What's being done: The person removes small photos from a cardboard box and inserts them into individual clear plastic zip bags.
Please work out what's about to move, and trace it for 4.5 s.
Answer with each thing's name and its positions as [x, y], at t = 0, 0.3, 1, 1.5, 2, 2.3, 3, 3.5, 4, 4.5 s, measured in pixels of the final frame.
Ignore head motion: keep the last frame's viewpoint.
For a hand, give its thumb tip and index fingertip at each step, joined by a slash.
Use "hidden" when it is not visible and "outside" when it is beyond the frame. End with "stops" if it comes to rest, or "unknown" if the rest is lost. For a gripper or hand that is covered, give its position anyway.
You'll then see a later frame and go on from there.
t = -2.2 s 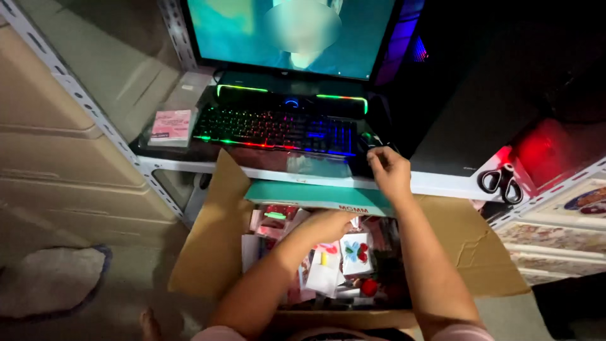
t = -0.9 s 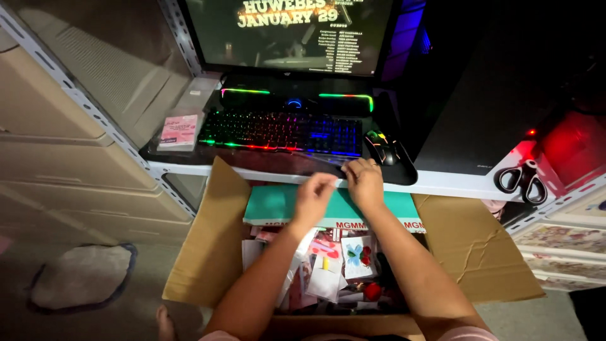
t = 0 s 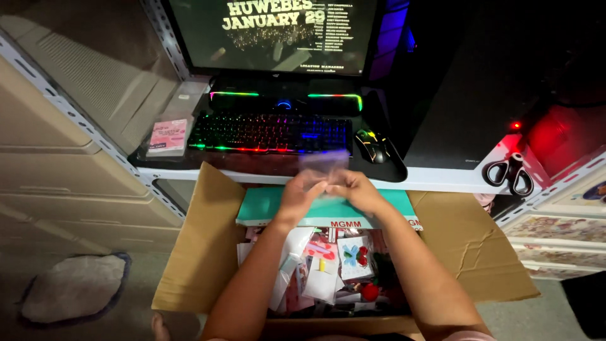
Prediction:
small clear plastic bag: [324, 170] [327, 167] [329, 177] [330, 171] [349, 163] [351, 163] [335, 178] [332, 178] stops
left hand: [330, 183]/[326, 177] [324, 184]/[318, 171] [328, 185]/[321, 178] [329, 191]/[321, 181] [332, 196]/[326, 178] [331, 191]/[326, 180] [284, 176]/[277, 154] [169, 167]/[153, 160] [176, 153]/[152, 158] [168, 146]/[162, 150]
right hand: [325, 189]/[324, 185] [327, 184]/[327, 177] [322, 180]/[326, 174] [324, 180]/[328, 176] [342, 165]/[344, 166] [345, 162]/[347, 165] [328, 176]/[332, 180] [323, 178]/[328, 182] stops

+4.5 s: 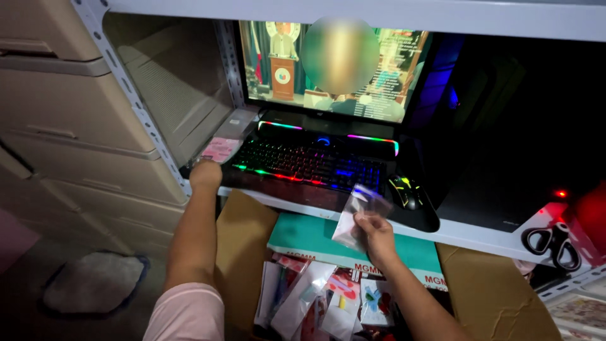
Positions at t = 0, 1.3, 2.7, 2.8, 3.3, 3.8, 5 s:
small clear plastic bag: [361, 217] [357, 218] [365, 214] [365, 215] [386, 203] [412, 199] [386, 203]
stack of clear plastic bags: [218, 152] [213, 134] [359, 193] [358, 193] [374, 195] [375, 199] [369, 194]
left hand: [216, 164]/[209, 167] [178, 146]/[180, 143] [338, 222]/[333, 215] [339, 222]/[335, 217] [349, 206]/[349, 204] [344, 206]/[350, 204] [337, 199]/[344, 200]
right hand: [354, 215]/[357, 219] [351, 217]/[354, 218] [360, 215]/[366, 211] [364, 216]/[368, 215] [374, 209]/[377, 206] [401, 198]/[405, 197] [375, 208]/[380, 206]

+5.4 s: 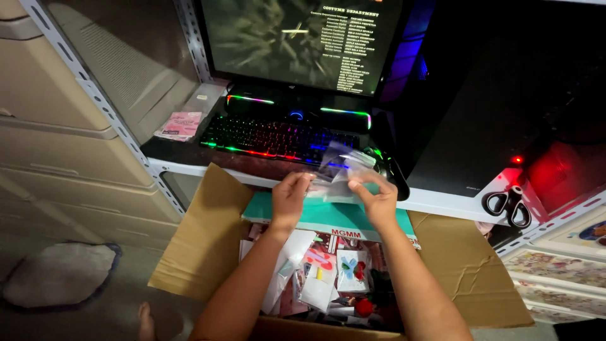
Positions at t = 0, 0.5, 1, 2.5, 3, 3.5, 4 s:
small clear plastic bag: [352, 176] [351, 180] [381, 172] [363, 196] [327, 204] [326, 203] [328, 209]
stack of clear plastic bags: [333, 174] [333, 179] [347, 180] [324, 250] [312, 236] [313, 238] [314, 245]
left hand: [308, 176]/[315, 177] [309, 177]/[305, 175] [319, 182]/[319, 176] [312, 209]/[315, 204] [302, 200]/[302, 195] [301, 209]/[299, 194] [303, 212]/[308, 204]
right hand: [347, 182]/[354, 182] [347, 179]/[351, 181] [367, 168]/[372, 169] [350, 202]/[354, 198] [326, 204]/[329, 196] [326, 204]/[324, 200] [323, 209]/[323, 202]

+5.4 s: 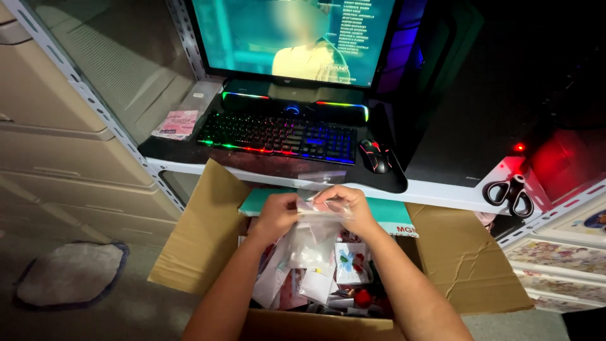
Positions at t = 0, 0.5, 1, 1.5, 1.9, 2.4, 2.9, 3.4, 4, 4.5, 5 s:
small clear plastic bag: [322, 198] [321, 203] [319, 199] [320, 196] [322, 196] [322, 197] [321, 193] [321, 191] [324, 189] [330, 189] [338, 186]
stack of clear plastic bags: [312, 241] [314, 239] [310, 236] [312, 237] [314, 237] [316, 239] [315, 240] [312, 234] [315, 241] [318, 246] [320, 260]
left hand: [308, 213]/[304, 211] [309, 208]/[312, 200] [304, 207]/[297, 199] [292, 204]/[289, 203] [294, 210]/[296, 204] [298, 214]/[296, 206] [303, 215]/[299, 212] [306, 216]/[300, 214] [309, 217]/[300, 210] [315, 219]/[313, 213] [327, 223]/[324, 217]
right hand: [316, 204]/[317, 200] [315, 204]/[318, 200] [313, 205]/[316, 200] [317, 201]/[318, 198] [318, 199]/[319, 196] [320, 198]/[319, 197] [317, 201]/[318, 199] [316, 205]/[317, 200] [319, 202]/[322, 195] [326, 198]/[329, 190] [338, 186]/[338, 187]

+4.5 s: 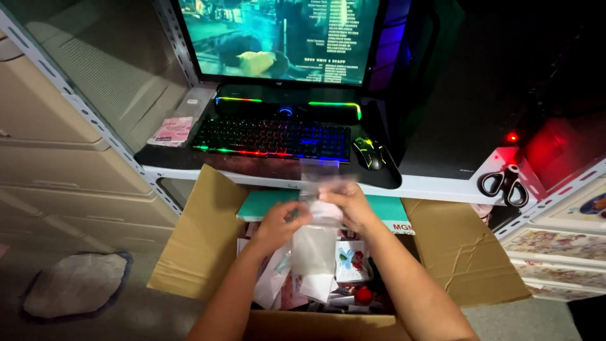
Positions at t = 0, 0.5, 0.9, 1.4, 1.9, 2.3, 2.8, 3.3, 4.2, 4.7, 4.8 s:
small clear plastic bag: [323, 188] [331, 184] [345, 173] [342, 175] [339, 177] [341, 176] [353, 168] stops
stack of clear plastic bags: [313, 244] [317, 259] [318, 260] [321, 259] [328, 259] [328, 257] [330, 257] [330, 262] [336, 260] stops
left hand: [309, 217]/[307, 212] [322, 221]/[319, 216] [317, 222]/[321, 213] [322, 217]/[321, 217] [323, 227]/[323, 220] [326, 221]/[323, 219] [326, 217]/[327, 216] [332, 222]/[323, 224] [328, 225]/[326, 228] [334, 226]/[329, 227] [337, 224]/[331, 229]
right hand: [319, 196]/[322, 188] [332, 184]/[332, 185] [339, 175]/[340, 172] [341, 175]/[340, 172] [338, 177]/[338, 174] [342, 174]/[343, 173] [350, 167]/[349, 168] stops

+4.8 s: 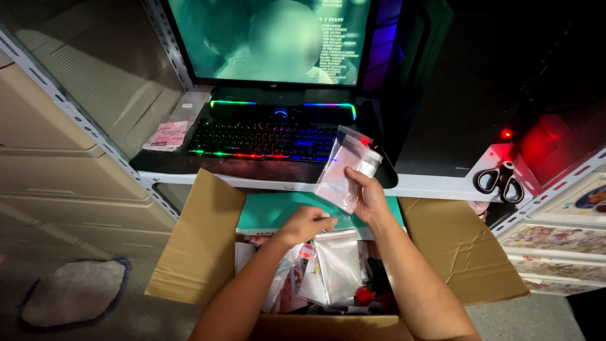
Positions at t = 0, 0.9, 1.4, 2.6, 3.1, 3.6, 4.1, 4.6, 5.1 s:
small clear plastic bag: [347, 170] [347, 170] [349, 168] [349, 168] [350, 167] [350, 168] [349, 167] [351, 167] [358, 163]
stack of clear plastic bags: [337, 261] [341, 266] [343, 263] [345, 267] [346, 268] [348, 271] stops
left hand: [335, 225]/[329, 229] [339, 225]/[333, 229] [340, 225]/[338, 226] [342, 228]/[339, 229] [343, 230]/[341, 228] [348, 232]/[349, 228] [349, 232]/[349, 230] [348, 231]/[351, 221] [340, 228]/[340, 231]
right hand: [346, 170]/[348, 171] [347, 171]/[348, 170] [350, 169]/[349, 169] [350, 169]/[348, 170] [351, 168]/[349, 169] [352, 168]/[348, 169] [352, 168]/[348, 169] [353, 167]/[349, 167] [355, 166]/[362, 166]

